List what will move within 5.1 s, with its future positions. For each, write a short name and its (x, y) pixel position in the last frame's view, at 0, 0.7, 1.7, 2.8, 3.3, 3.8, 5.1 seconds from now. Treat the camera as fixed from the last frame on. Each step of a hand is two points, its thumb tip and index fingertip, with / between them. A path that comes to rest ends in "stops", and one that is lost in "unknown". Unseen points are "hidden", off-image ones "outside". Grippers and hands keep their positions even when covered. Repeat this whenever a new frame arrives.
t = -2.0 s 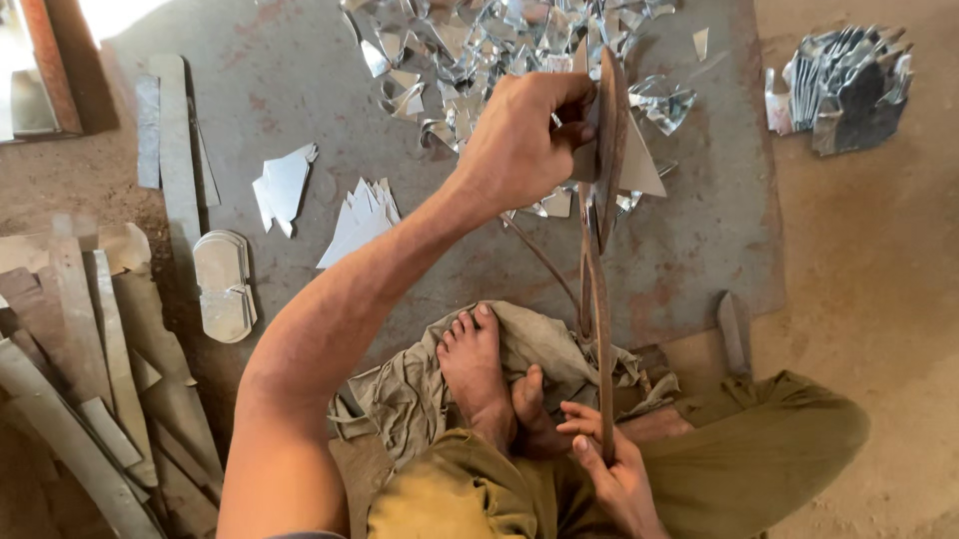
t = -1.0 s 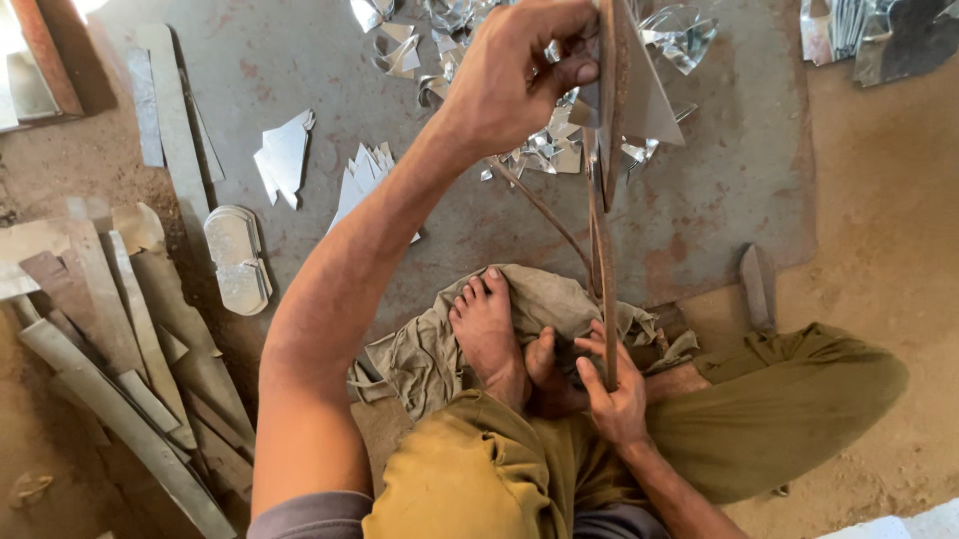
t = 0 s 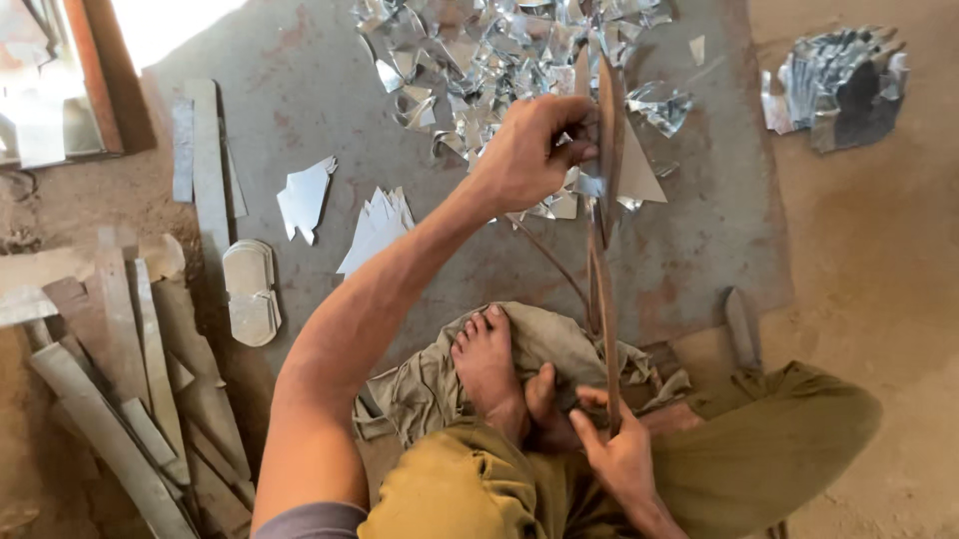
large rusty metal shears: (599, 240) (587, 265) stops
triangular sheet metal piece: (623, 157) (446, 315) hidden (446, 291) (453, 285) hidden (493, 288)
thin metal scriber: hidden hidden (439, 306) (452, 273) (456, 271) (454, 270) hidden
left hand: (586, 143)/(581, 125) (514, 328)/(512, 318) (421, 287)/(426, 278) (460, 309)/(431, 243) (494, 286)/(436, 235) (454, 311)/(403, 267) (472, 282)/(480, 270)
right hand: (570, 412)/(580, 391) (547, 351)/(492, 299) (445, 339)/(440, 326) (458, 281)/(465, 290) (460, 279)/(470, 282) (462, 281)/(469, 286) (531, 317)/(540, 295)

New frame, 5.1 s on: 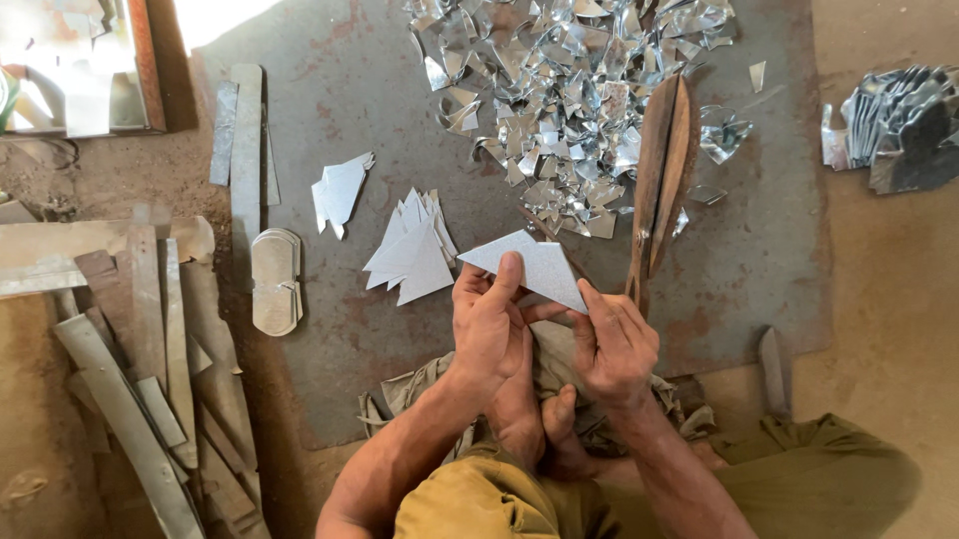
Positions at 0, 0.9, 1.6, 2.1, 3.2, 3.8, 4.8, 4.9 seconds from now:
large rusty metal shears: (644, 247) (643, 265) (643, 264) (639, 268) (634, 266) (635, 265) stops
triangular sheet metal piece: (530, 268) (615, 101) (622, 140) (618, 141) (634, 153) (640, 185) (612, 204) (615, 219)
left hand: (508, 259)/(516, 248) (607, 80)/(609, 80) (623, 128)/(622, 125) (618, 132)/(621, 124) (646, 142)/outside (637, 176)/(671, 181) (611, 211)/(605, 188) (614, 229)/(609, 206)
right hand: (572, 305)/(586, 280) (604, 463)/(612, 431) (607, 448)/(601, 420) (603, 419)/(608, 385) (616, 413)/(603, 396) (606, 417)/(596, 396) (612, 439)/(609, 403) (612, 435)/(612, 394)

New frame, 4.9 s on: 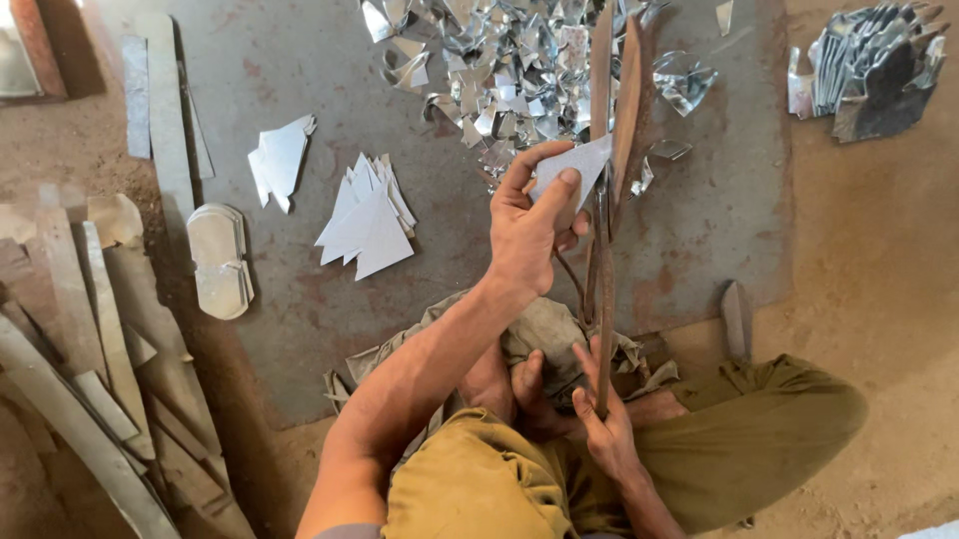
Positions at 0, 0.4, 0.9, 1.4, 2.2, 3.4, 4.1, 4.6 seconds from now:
triangular sheet metal piece: (572, 166) (574, 166) (577, 165) (573, 164) (539, 131) hidden (467, 303) (496, 283)
left hand: (571, 177)/(566, 152) (576, 173)/(573, 147) (581, 168)/(579, 146) (579, 167)/(578, 147) (549, 139)/(556, 110) unknown
right hand: (577, 389)/(577, 349) (578, 392)/(583, 348) (579, 394)/(592, 348) (578, 370)/(595, 330) (575, 392)/(583, 359) (465, 284)/(471, 291) (508, 304)/(503, 279) (495, 304)/(484, 301)

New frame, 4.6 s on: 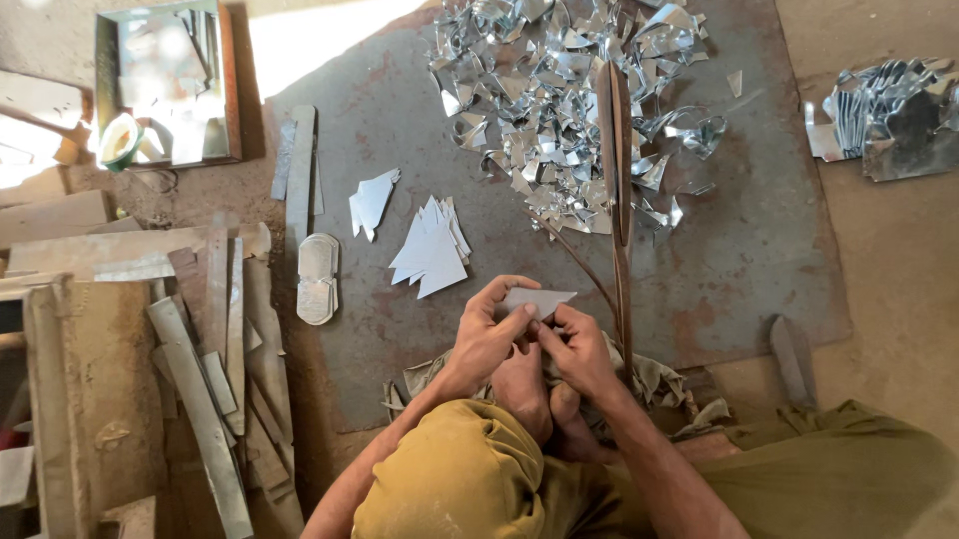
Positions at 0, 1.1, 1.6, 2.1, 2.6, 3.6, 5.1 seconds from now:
large rusty metal shears: (622, 232) (636, 249) stops
triangular sheet metal piece: (535, 302) (643, 119) (646, 123) (649, 120) (652, 123) (650, 121) (654, 114)
left hand: (529, 304)/(536, 289) (616, 149)/(604, 149) (628, 151)/(606, 160) (631, 147)/(609, 153) (629, 151)/(614, 158) (630, 150)/(615, 157) (632, 149)/(625, 150)
right hand: (535, 323)/(526, 322) (622, 445)/(607, 440) (624, 430)/(607, 416) (613, 413)/(621, 376) (617, 423)/(613, 394) (617, 425)/(614, 393) (613, 416)/(620, 382)

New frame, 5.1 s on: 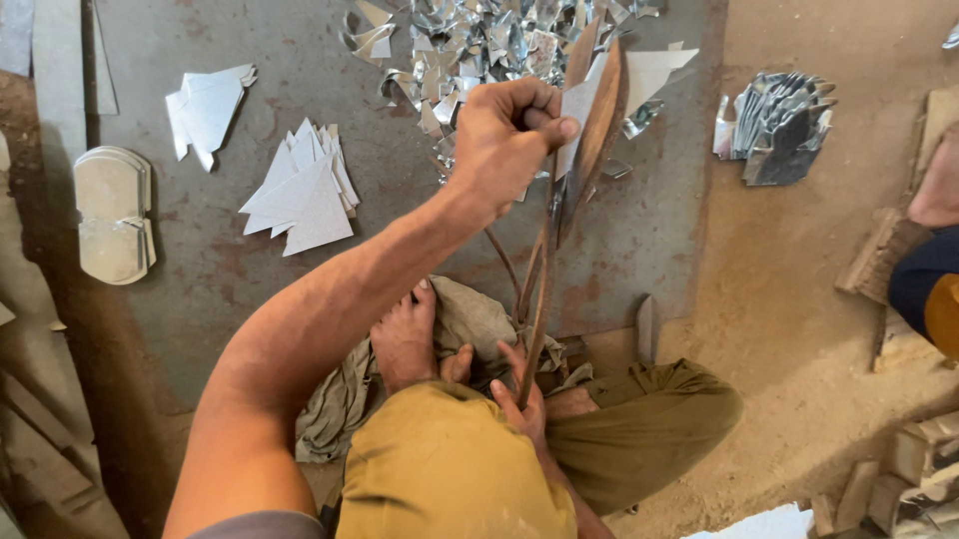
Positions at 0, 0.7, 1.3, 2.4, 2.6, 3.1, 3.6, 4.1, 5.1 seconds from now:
large rusty metal shears: (551, 225) (547, 220) (553, 203) (552, 214) stops
triangular sheet metal piece: (607, 87) (610, 96) hidden (617, 166) (611, 164) (609, 157) (604, 178) (587, 187) (424, 6)
left hand: (573, 122)/(565, 122) (565, 131)/(555, 130) (597, 48)/(606, 35) (597, 189)/(620, 180) (591, 179)/(615, 168) (591, 132)/(621, 118) (615, 171)/(646, 146) (604, 198)/(631, 167) outside
right hand: (494, 382)/(502, 345) (498, 373)/(493, 353) (501, 359)/(491, 338) (504, 372)/(502, 340) (501, 368)/(508, 328) (501, 373)/(510, 336) (501, 372)/(491, 349) (498, 384)/(483, 367) (491, 328)/(520, 292)

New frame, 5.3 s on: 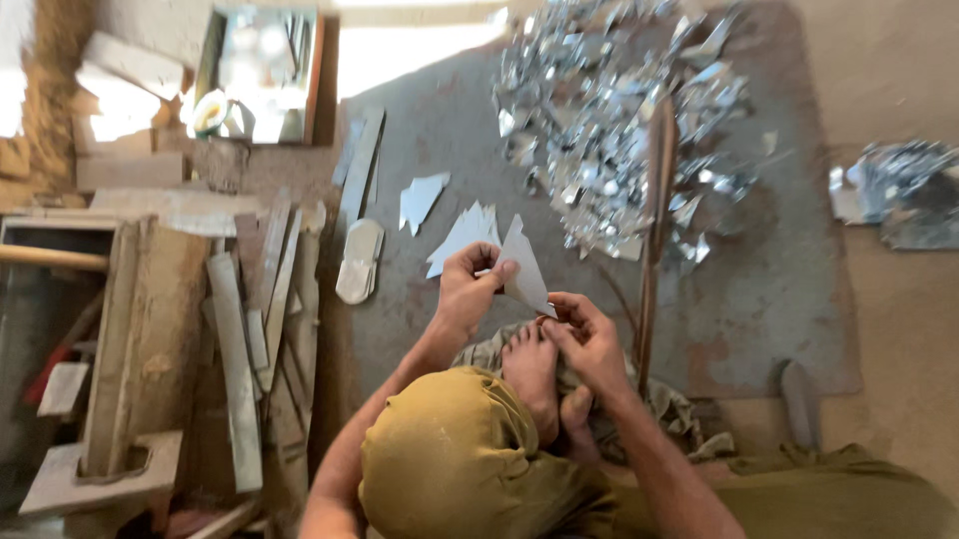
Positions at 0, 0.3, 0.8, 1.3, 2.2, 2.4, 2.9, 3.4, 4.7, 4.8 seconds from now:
triangular sheet metal piece: (521, 266) (500, 311) (516, 319) (523, 322) (522, 287) (517, 292) (521, 303) (535, 320) (425, 184) (433, 183)
left hand: (515, 262)/(509, 263) (492, 302)/(488, 304) (504, 309)/(502, 310) (513, 313)/(512, 311) (517, 275)/(511, 278) (510, 283)/(504, 287) (519, 290)/(514, 288) (525, 304)/(527, 302) (422, 180)/(413, 145) (449, 197)/(434, 165)
right hand: (549, 324)/(548, 299) (536, 345)/(532, 340) (545, 350)/(540, 352) (552, 349)/(540, 354) (543, 323)/(550, 314) (539, 328)/(544, 320) (542, 327)/(538, 330) (547, 338)/(529, 338) (589, 329)/(571, 335) (591, 338)/(573, 343)

